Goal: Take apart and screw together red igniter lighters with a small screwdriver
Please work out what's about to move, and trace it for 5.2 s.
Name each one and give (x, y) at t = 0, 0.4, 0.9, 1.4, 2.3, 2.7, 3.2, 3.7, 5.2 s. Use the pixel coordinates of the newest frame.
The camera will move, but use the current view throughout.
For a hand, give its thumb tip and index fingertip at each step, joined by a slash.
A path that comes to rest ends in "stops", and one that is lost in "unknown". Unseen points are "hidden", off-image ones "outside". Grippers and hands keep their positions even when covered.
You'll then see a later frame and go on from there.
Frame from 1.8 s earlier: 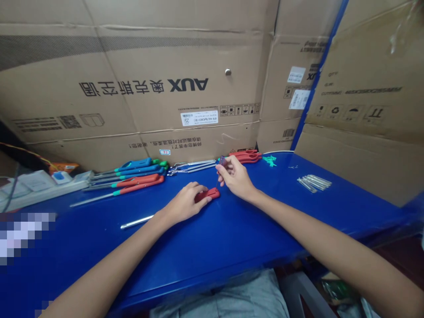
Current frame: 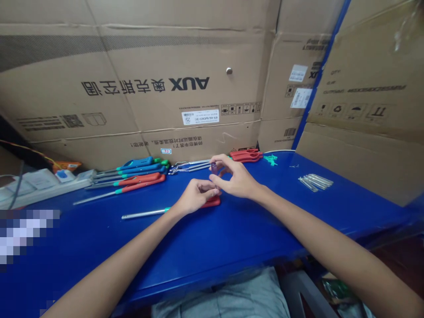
left hand: (222, 192)/(221, 192) (226, 193)/(216, 193) (225, 192)/(223, 190) (225, 190)/(225, 189) (224, 191)/(219, 192) (228, 203)/(217, 193) (225, 205)/(215, 198) (224, 203)/(214, 199) (223, 202)/(215, 198)
right hand: (213, 176)/(210, 165) (212, 173)/(207, 165) (215, 172)/(210, 162) (220, 172)/(214, 162) (214, 184)/(214, 166) (215, 188)/(216, 175) (214, 186)/(213, 176) (212, 186)/(210, 176) (212, 185)/(212, 178)

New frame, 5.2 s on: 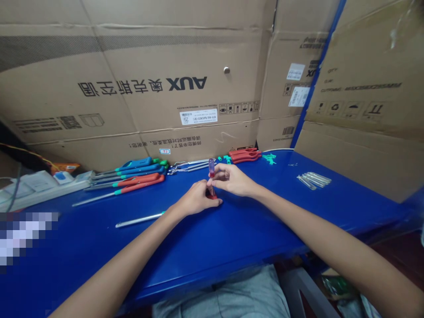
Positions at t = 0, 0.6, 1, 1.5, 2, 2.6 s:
small screwdriver with clear purple and red handle: (212, 174) (216, 167) (214, 165) (217, 171) (245, 158) (290, 157)
red lighter casing half with slot: (211, 197) (210, 204) (210, 203) (201, 204) (190, 208) (202, 203)
metal lighter nozzle tube with wires: (139, 221) (140, 216) (131, 223) (128, 226) (143, 222) hidden
left hand: (222, 201)/(214, 197) (215, 198)/(214, 199) (211, 195)/(206, 200) (210, 182)/(204, 194) (197, 204)/(193, 198) (185, 211)/(187, 201)
right hand: (211, 184)/(211, 178) (215, 179)/(217, 172) (219, 177)/(218, 172) (211, 186)/(213, 183) (244, 161)/(245, 163) (293, 163)/(293, 164)

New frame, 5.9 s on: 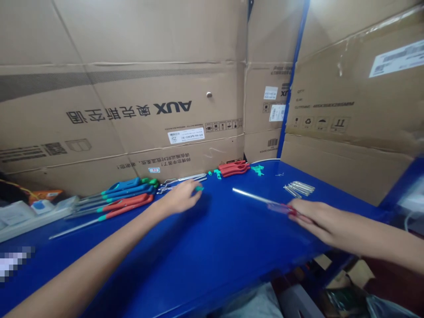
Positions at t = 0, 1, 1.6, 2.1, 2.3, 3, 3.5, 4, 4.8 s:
small screwdriver with clear purple and red handle: (286, 209) (187, 186) (201, 184) (203, 183) (204, 183) (203, 180) (204, 186) (197, 192) (212, 175)
red lighter casing half with slot: (296, 215) (200, 217) (206, 218) (203, 221) (204, 220) (209, 220) (225, 215) (219, 222) (213, 205)
red lighter casing half with green switch: hidden (195, 220) (202, 221) (199, 224) (200, 223) (194, 228) (166, 242) (173, 253) (173, 251)
metal lighter nozzle tube with wires: (252, 196) (167, 186) (176, 186) (175, 183) (173, 184) (177, 193) (187, 198) (167, 205) (153, 220)
clear lighter gas tank: hidden hidden hidden hidden hidden (204, 223) (210, 223) (212, 230) (215, 227)
green lighter trigger: hidden hidden hidden hidden hidden (199, 205) (211, 207) (205, 211) (201, 210)
left hand: (200, 192)/(201, 190) (184, 198)/(186, 199) (189, 197)/(192, 198) (186, 196)/(188, 197) (186, 196)/(187, 196) (184, 198)/(187, 197) (183, 202)/(182, 204) (195, 206)/(197, 200) (195, 213)/(194, 215)
right hand: (287, 213)/(298, 220) (181, 207)/(197, 202) (184, 208)/(203, 195) (184, 204)/(204, 198) (183, 204)/(205, 197) (188, 196)/(208, 194) (198, 196)/(205, 200) (199, 204)/(197, 204) (202, 190)/(211, 186)

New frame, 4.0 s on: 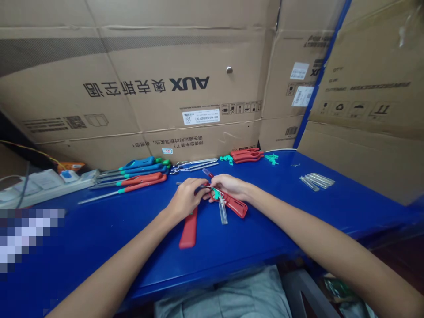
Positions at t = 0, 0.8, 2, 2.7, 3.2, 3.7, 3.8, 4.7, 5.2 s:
small screwdriver with clear purple and red handle: (209, 175) (225, 159) (246, 148) (280, 149) (205, 176) (210, 173) (210, 173) (281, 156) (297, 164)
red lighter casing half with slot: (233, 204) (227, 188) (239, 184) stops
red lighter casing half with green switch: (189, 227) (179, 234) stops
metal lighter nozzle tube with wires: (180, 185) (167, 197) hidden hidden (148, 203) (156, 201) (157, 201) (150, 201) (176, 199)
clear lighter gas tank: (223, 212) (226, 209) (228, 214) (219, 206) (220, 206) (214, 191) (214, 190) (284, 174) hidden
green lighter trigger: (216, 193) (212, 193) hidden (269, 157) hidden hidden hidden hidden hidden
left hand: (206, 188)/(209, 182) (207, 194)/(206, 196) (196, 204)/(197, 207) (199, 190)/(199, 192) (191, 195)/(193, 195) (205, 193)/(206, 194) (204, 192)/(206, 195) (199, 192)/(200, 191) (175, 199)/(180, 190)
right hand: (211, 187)/(209, 186) (214, 173)/(224, 170) (248, 163)/(250, 160) (272, 159)/(278, 157) (210, 203)/(219, 186) (214, 193)/(220, 183) (213, 192)/(220, 183) (279, 175)/(286, 165) (295, 179)/(305, 176)

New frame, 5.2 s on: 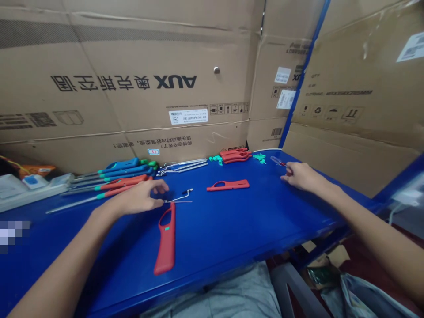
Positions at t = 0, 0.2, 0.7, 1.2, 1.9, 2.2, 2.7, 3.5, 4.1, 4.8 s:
small screwdriver with clear purple and red handle: (282, 163) (247, 166) (224, 166) (226, 164) (228, 165) (229, 166) (229, 167) (235, 153) (259, 157) (260, 157)
metal lighter nozzle tube with wires: (163, 202) (162, 202) (177, 166) (197, 178) (195, 163) (197, 163) (195, 162) (192, 165) stops
left hand: (162, 202)/(167, 193) (161, 204)/(164, 202) (170, 156)/(164, 156) (187, 183)/(187, 182) (187, 168)/(190, 167) (190, 167)/(193, 165) (190, 166)/(187, 166) (196, 171)/(195, 170) (181, 185)/(180, 189) (179, 190)/(178, 194)
right hand: (280, 178)/(289, 175) (246, 174)/(260, 177) (225, 173)/(236, 175) (228, 173)/(239, 175) (230, 173)/(240, 175) (231, 174)/(241, 176) (231, 174)/(241, 175) (237, 157)/(240, 167) (261, 160)/(262, 161) (267, 160)/(266, 161)

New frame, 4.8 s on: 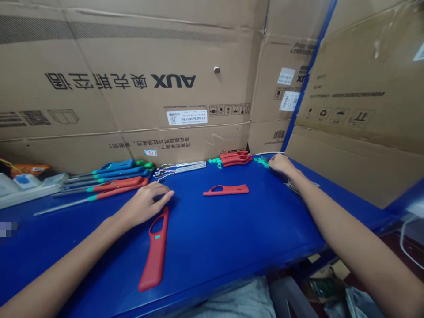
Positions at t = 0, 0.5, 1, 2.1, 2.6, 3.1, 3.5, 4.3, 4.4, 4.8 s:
small screwdriver with clear purple and red handle: (261, 161) (262, 161) (223, 160) (192, 187) (192, 187) (193, 187) (194, 185) (199, 183) stops
red lighter casing half with slot: (227, 190) (227, 190) (227, 190) (203, 210) (206, 211) (205, 210) (201, 204) (187, 185) stops
red lighter casing half with green switch: (156, 248) (156, 248) (160, 228) (195, 207) (197, 210) (199, 211) (195, 207) (184, 191) stops
left hand: (174, 194)/(173, 198) (166, 196)/(168, 192) (169, 203)/(172, 200) (184, 194)/(177, 184) (178, 188)/(180, 183) (179, 188)/(181, 184) (175, 186)/(177, 182) (161, 178)/(165, 175) stops
right hand: (269, 164)/(268, 165) (266, 164)/(266, 165) (224, 168)/(227, 169) (186, 199)/(192, 197) (187, 203)/(194, 197) (186, 205)/(195, 197) (187, 198)/(194, 193) (199, 191)/(207, 193) (199, 191)/(207, 193) (198, 192)/(203, 193)

